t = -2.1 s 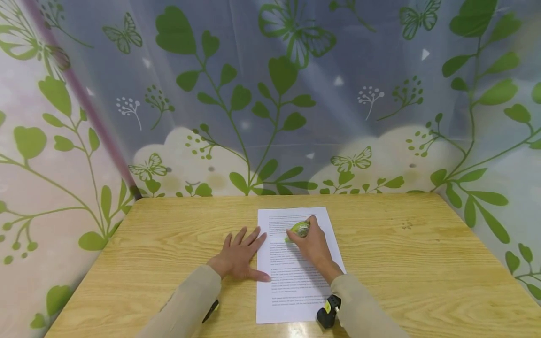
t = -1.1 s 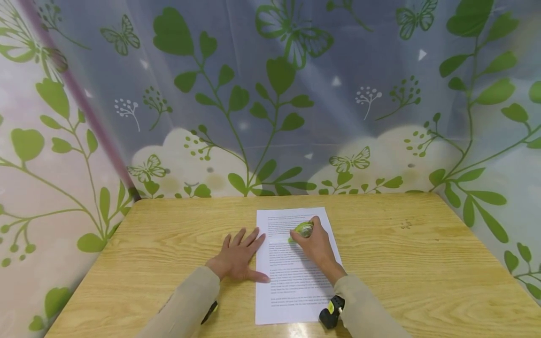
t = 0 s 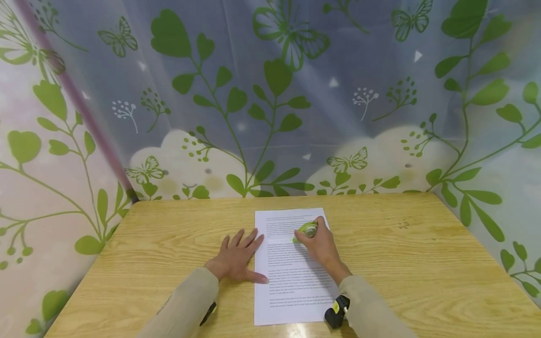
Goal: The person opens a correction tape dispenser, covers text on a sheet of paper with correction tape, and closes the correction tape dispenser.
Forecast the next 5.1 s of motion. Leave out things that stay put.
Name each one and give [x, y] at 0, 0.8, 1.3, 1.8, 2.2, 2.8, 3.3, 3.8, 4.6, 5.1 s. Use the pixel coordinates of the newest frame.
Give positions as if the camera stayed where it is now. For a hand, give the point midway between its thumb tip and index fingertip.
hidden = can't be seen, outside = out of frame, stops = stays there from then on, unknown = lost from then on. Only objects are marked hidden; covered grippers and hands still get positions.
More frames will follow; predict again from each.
green correction tape dispenser: [308, 230] [311, 230] [313, 230] [317, 230] [321, 230] [325, 230] [327, 229] [330, 229] stops
right hand: [301, 226] [305, 227] [307, 226] [311, 226] [314, 226] [318, 225] unknown

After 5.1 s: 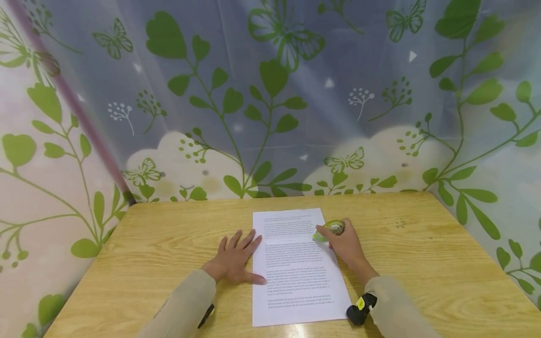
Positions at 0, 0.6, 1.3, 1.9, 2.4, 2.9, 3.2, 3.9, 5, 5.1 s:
green correction tape dispenser: [331, 229] [329, 230] [328, 228] [330, 228] [338, 227] [304, 229] [282, 233] [280, 235] stops
right hand: [323, 223] [321, 225] [320, 224] [322, 225] [331, 217] [299, 221] [279, 225] [275, 228] stops

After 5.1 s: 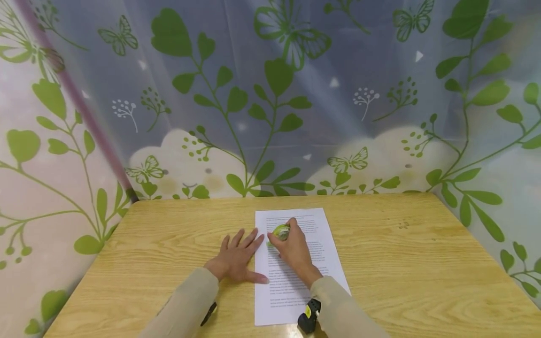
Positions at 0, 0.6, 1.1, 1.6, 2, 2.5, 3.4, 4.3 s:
green correction tape dispenser: [280, 234] [284, 233] [287, 233] [290, 233] [294, 233] [297, 232] [302, 233] [309, 232]
right hand: [276, 228] [279, 228] [282, 228] [285, 228] [288, 228] [291, 228] [297, 229] [303, 228]

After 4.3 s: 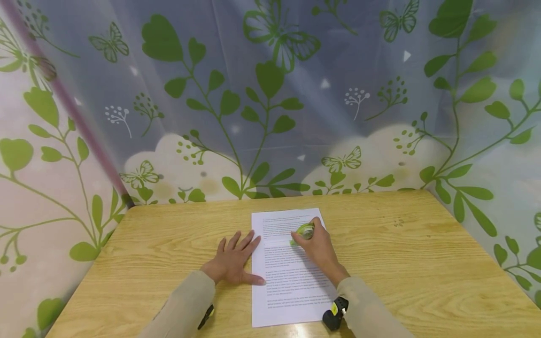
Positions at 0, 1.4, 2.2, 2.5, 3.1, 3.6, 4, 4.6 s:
green correction tape dispenser: [304, 232] [312, 232] [315, 231] [315, 231] [318, 231] [321, 231] stops
right hand: [298, 229] [304, 228] [307, 227] [308, 227] [311, 228] [313, 227] stops

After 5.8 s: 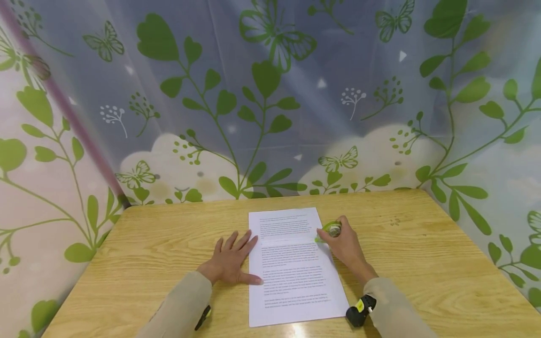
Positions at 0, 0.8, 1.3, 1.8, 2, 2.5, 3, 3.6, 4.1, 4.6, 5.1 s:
green correction tape dispenser: [331, 230] [338, 228] [326, 229] [305, 225] [300, 230] [295, 234] [292, 236] [292, 240] [294, 242] [292, 242] [289, 238]
right hand: [323, 225] [334, 219] [328, 219] [307, 218] [301, 221] [296, 227] [294, 229] stops

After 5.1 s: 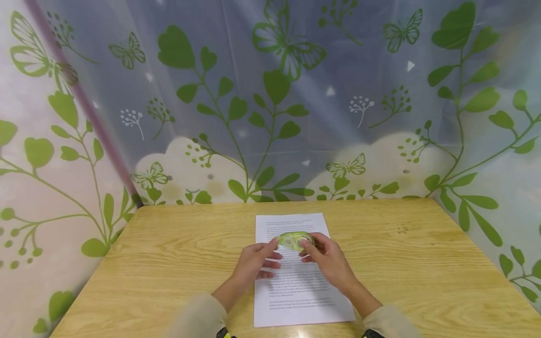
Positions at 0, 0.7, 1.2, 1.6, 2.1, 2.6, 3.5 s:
green correction tape dispenser: [295, 241] [290, 245] [286, 246] [275, 240] [258, 238] [248, 247] hidden
left hand: [278, 238] [284, 239] [283, 239] [270, 231] [257, 227] [247, 241] unknown
right hand: [299, 236] [292, 240] [291, 242] [294, 237] [308, 228] [319, 224] unknown

